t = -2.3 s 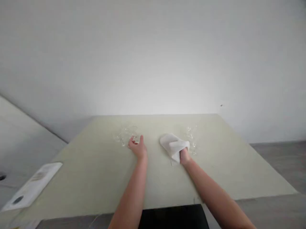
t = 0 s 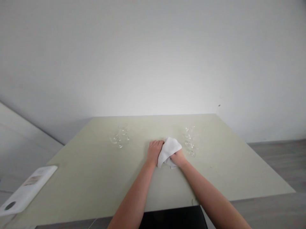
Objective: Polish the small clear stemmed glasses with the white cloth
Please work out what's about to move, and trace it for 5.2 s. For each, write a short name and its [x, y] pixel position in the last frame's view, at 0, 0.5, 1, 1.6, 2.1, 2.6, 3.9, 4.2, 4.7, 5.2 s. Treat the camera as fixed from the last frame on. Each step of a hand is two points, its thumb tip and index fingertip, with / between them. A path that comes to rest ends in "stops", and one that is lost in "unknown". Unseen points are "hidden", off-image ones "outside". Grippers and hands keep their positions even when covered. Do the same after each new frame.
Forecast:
small clear stemmed glass: hidden hidden hidden hidden hidden [164, 152] [164, 143] [162, 140] stops
left hand: [162, 146]/[163, 144] [163, 146]/[165, 144] [163, 146]/[166, 141] [162, 146]/[164, 145] [161, 147]/[162, 146] [162, 149]/[165, 147] [169, 144]/[166, 140] [164, 140]/[163, 137] stops
right hand: [166, 151]/[163, 145] [169, 147]/[165, 143] [169, 147]/[167, 143] [167, 154]/[165, 149] [166, 152]/[165, 146] [169, 152]/[169, 154] [163, 154]/[161, 149] [166, 152]/[166, 151] [165, 152]/[164, 148] [164, 153]/[162, 148]

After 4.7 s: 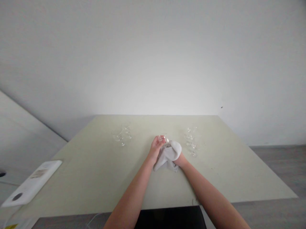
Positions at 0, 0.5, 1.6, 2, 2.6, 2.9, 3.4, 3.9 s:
white cloth: [170, 155] [168, 156] [169, 156] [170, 156] [167, 154] [168, 154] [165, 174] [167, 176]
small clear stemmed glass: [164, 141] [163, 142] [162, 142] [163, 142] [160, 137] [159, 136] [161, 135] [177, 132]
left hand: [165, 140]/[164, 138] [165, 141]/[163, 139] [166, 141]/[163, 136] [167, 142]/[164, 136] [161, 140]/[158, 131] [162, 140]/[158, 131] [165, 138]/[158, 130] [183, 133]/[176, 126]
right hand: [166, 152]/[165, 148] [165, 153]/[163, 148] [166, 154]/[165, 150] [166, 153]/[164, 148] [168, 147]/[165, 145] [168, 149]/[167, 148] [164, 172]/[163, 172] [165, 170]/[162, 169]

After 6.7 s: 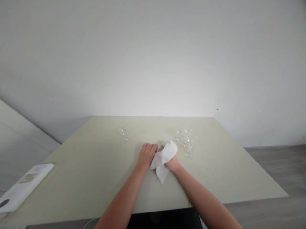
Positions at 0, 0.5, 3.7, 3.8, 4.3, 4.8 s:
small clear stemmed glass: [158, 149] hidden [158, 155] [158, 155] [151, 144] [156, 144]
left hand: [155, 149]/[156, 150] [154, 149]/[156, 149] [156, 151]/[158, 151] [156, 151]/[159, 151] [160, 149]/[154, 145] [159, 149]/[157, 142]

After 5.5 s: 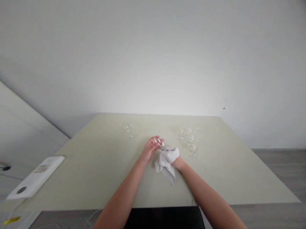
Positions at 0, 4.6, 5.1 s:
white cloth: [166, 162] [170, 156] [168, 156]
small clear stemmed glass: [158, 142] [184, 139] [184, 139]
small clear stemmed glass: [129, 130] [163, 145] [163, 146]
left hand: [158, 143]/[159, 138] [162, 146]/[163, 147] [162, 146]/[162, 146]
right hand: [163, 155]/[163, 156] [164, 154]/[163, 148] [164, 153]/[162, 149]

